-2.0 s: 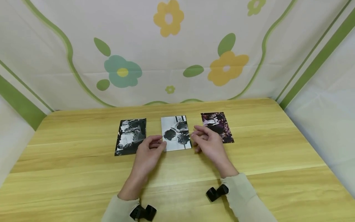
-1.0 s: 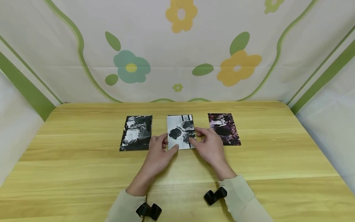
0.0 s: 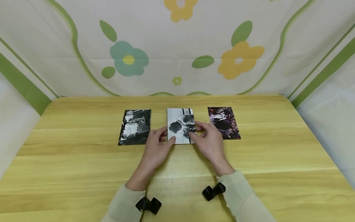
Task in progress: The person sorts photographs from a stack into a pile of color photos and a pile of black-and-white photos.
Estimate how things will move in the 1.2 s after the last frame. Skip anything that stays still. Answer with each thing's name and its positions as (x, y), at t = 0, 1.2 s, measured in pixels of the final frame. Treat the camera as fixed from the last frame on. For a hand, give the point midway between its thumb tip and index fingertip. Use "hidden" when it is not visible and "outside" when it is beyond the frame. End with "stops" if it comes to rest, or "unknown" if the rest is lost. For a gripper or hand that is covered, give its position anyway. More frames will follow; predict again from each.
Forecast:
light black-and-white photo of two people: (181, 126) (178, 119)
left hand: (171, 132) (161, 126)

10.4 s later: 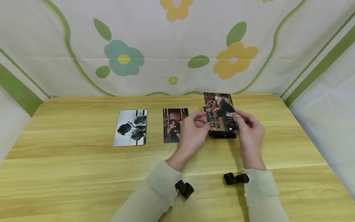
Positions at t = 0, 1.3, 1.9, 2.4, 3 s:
brown color photo of a couple at a railing: (220, 112) (218, 122) stops
left hand: (208, 119) (208, 129) (210, 130) (207, 122) (170, 126)
right hand: (235, 114) (232, 124) (233, 123) (235, 116) (199, 121)

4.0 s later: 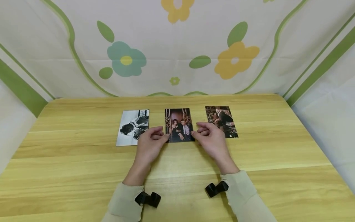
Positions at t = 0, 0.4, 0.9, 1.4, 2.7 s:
reddish color photo of two seated people: (179, 125) (179, 125) (179, 125) (179, 122) (188, 115)
left hand: (166, 132) (169, 132) (169, 132) (166, 130) (174, 122)
right hand: (194, 129) (190, 130) (190, 130) (191, 128) (202, 119)

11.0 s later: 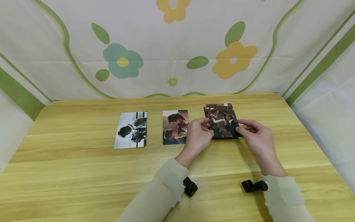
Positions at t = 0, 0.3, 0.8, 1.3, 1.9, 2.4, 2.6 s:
left hand: (212, 125) (211, 128) (210, 127) (209, 127) (211, 128) (191, 124) (176, 127)
right hand: (239, 125) (236, 128) (234, 127) (235, 127) (234, 126) (217, 123) (205, 125)

